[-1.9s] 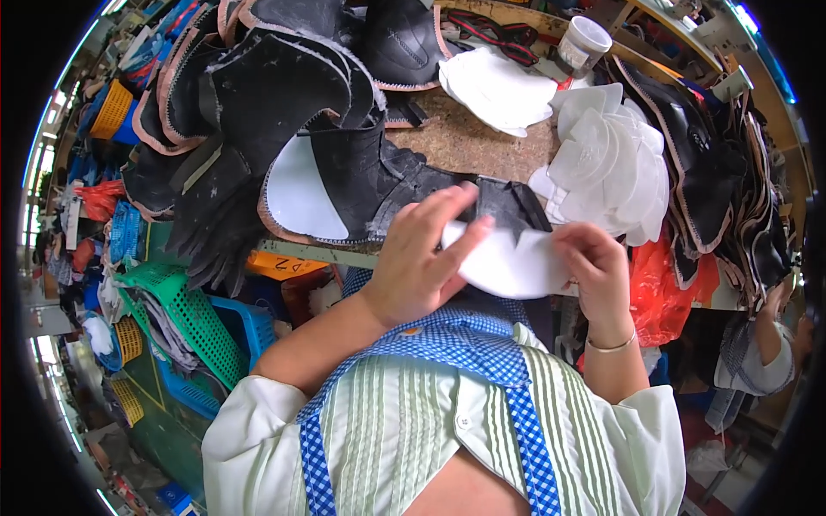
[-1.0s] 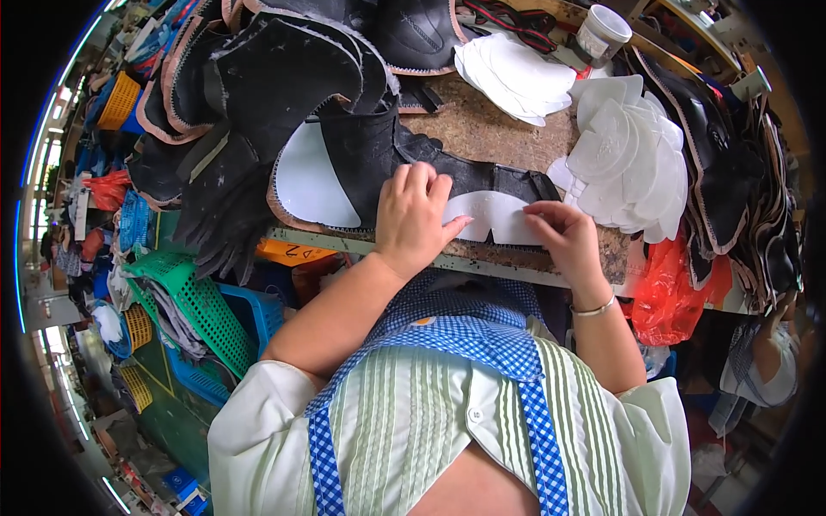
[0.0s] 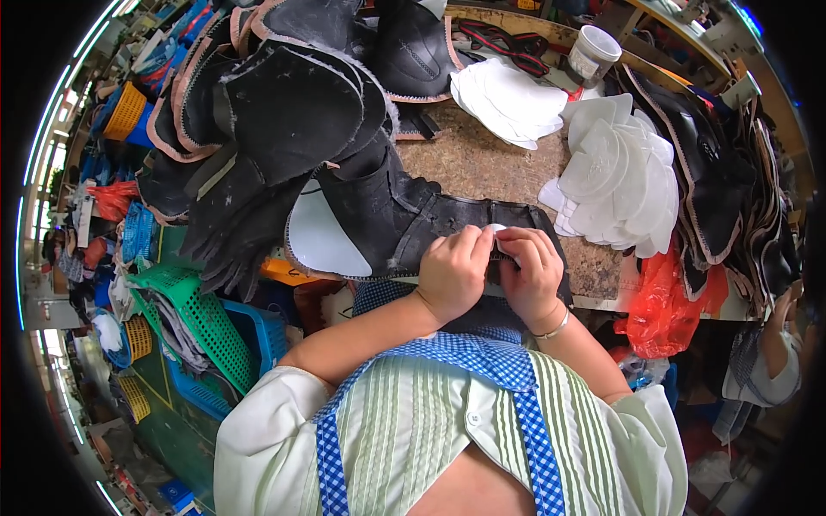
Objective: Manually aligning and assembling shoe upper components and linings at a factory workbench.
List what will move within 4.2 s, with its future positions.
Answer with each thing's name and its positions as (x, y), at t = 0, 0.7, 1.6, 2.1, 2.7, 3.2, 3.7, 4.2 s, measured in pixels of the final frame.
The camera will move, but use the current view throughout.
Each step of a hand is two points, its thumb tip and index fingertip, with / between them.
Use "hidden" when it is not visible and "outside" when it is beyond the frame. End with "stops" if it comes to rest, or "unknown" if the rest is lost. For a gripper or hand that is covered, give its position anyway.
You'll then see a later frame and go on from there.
white curved heel stiffener: (497, 232) (497, 267) hidden hidden hidden hidden hidden hidden
black leather shoe upper with pink trim: (403, 222) (401, 226) (426, 216) (483, 271) (501, 285) (435, 205) (508, 219) (508, 219)
black and gray fur shoe lining: (284, 119) (284, 119) (284, 119) (284, 119) (284, 119) (284, 119) (292, 122) (72, 243)
left hand: (482, 256)/(491, 233) (472, 281)/(475, 274) (323, 173)/(318, 142) (501, 219)/(491, 203) (531, 245)/(522, 228) (531, 263)/(525, 200) (281, 145)/(286, 138) (94, 252)/(95, 244)
right hand: (508, 259)/(508, 245) (516, 271)/(519, 220) (553, 216)/(551, 187) (551, 217)/(547, 198) (563, 223)/(564, 200) (576, 206)/(577, 195) (571, 173)/(580, 146) (366, 205)/(350, 158)

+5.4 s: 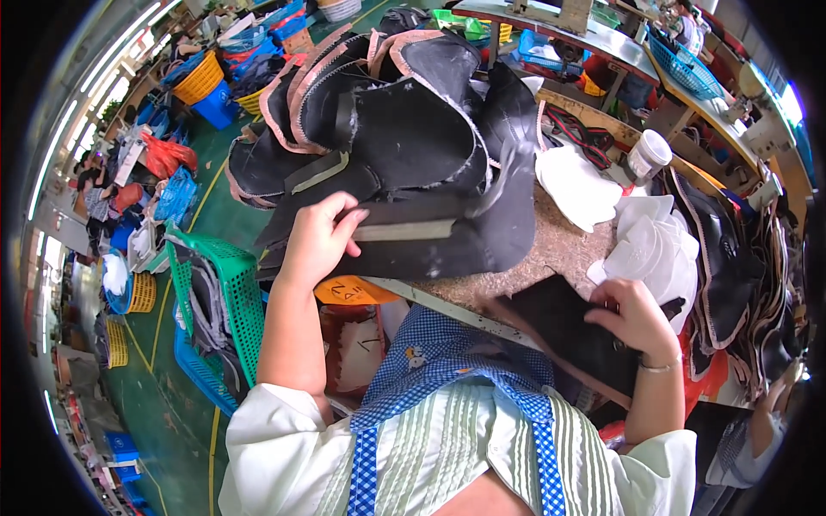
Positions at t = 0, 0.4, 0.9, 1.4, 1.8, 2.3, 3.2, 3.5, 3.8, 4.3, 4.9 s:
black leather shoe upper with pink trim: (578, 333) (504, 356) (504, 377) (523, 376) (530, 366) (539, 361) (530, 318) (539, 304) (520, 311) (506, 305) (540, 302)
black and gray fur shoe lining: (432, 232) (654, 263) (647, 281) (661, 280) (663, 271) (665, 257) (690, 278) (670, 265) (611, 261) (634, 237) (620, 198)
left hand: (366, 214)/(360, 219) (546, 286)/(543, 273) (518, 315)/(516, 307) (501, 349)/(488, 323) (512, 326)/(484, 302) (517, 311)/(495, 300) (532, 263)/(489, 234) (514, 248)/(534, 203) (528, 251)/(552, 237) (493, 259)/(514, 228) (518, 229)/(525, 200)
right hand: (589, 317)/(596, 305) (556, 342)/(559, 318) (554, 376)/(583, 343) (553, 359)/(582, 334) (555, 340)/(587, 323) (565, 315)/(586, 299) (579, 314)/(600, 299) (564, 308)/(584, 288) (566, 304)/(557, 246) (566, 309)/(582, 263) (578, 249)/(588, 203)

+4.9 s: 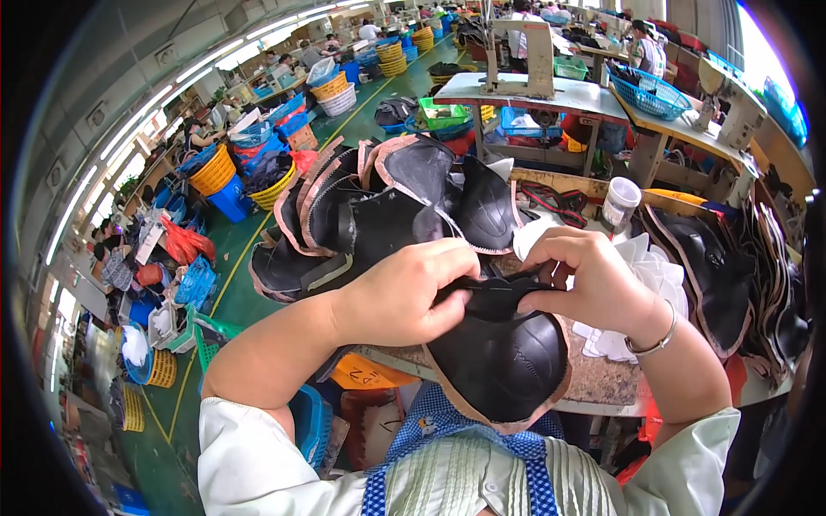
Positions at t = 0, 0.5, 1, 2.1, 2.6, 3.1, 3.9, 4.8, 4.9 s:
black leather shoe upper with pink trim: (497, 355) (493, 374) (505, 379) (497, 407) (499, 399) (497, 411) (486, 383) (501, 377) (500, 384)
black and gray fur shoe lining: (501, 271) (487, 248) (475, 245) (516, 297) (500, 294) (505, 302) (485, 292) (454, 297) (447, 305)
left hand: (467, 303)/(470, 281) (468, 317)/(470, 286) (467, 323)/(456, 301) (495, 327)/(500, 301) (475, 316)/(470, 296) (451, 323)/(451, 303) (435, 321)/(427, 305) (417, 332)/(421, 325) (417, 336)/(417, 327)
right hand: (524, 309)/(528, 271) (533, 290)/(547, 280) (543, 305)/(565, 297) (511, 348)/(527, 312) (504, 340)/(533, 331) (517, 356)/(547, 261) (520, 358)/(532, 354) (550, 326)/(578, 321) (554, 327)/(576, 312)

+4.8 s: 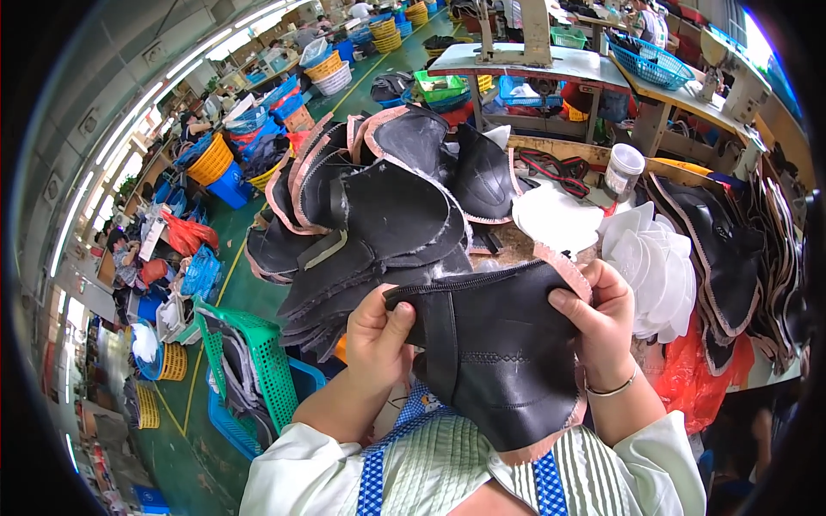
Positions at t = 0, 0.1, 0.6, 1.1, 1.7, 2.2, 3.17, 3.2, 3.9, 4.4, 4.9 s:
black leather shoe upper with pink trim: (497, 355) (496, 362) (476, 377) (496, 368) (471, 365) (486, 296) (485, 379) (485, 380) (543, 307) (502, 393) (501, 392)
black and gray fur shoe lining: (445, 270) (437, 278) (499, 292) (521, 252) (493, 277) (440, 240) (547, 337) (546, 338) (534, 357) (535, 339) (535, 342)
left hand: (407, 307)/(412, 300) (407, 312)/(407, 303) (464, 316)/(454, 296) (468, 330)/(485, 303) (474, 316)/(455, 308) (410, 306)/(419, 285) (499, 357)/(496, 319) (499, 358)/(496, 322) (499, 355)/(503, 341) (501, 369)/(476, 355) (495, 346)/(477, 338)
right hand: (549, 299)/(579, 294) (554, 300)/(577, 285) (526, 339)/(514, 286) (537, 304)/(518, 290) (508, 304)/(495, 285) (585, 333)/(574, 311) (561, 361)/(603, 324) (561, 361)/(601, 324) (564, 355)/(567, 343) (558, 331)/(577, 317) (572, 341)/(579, 331)

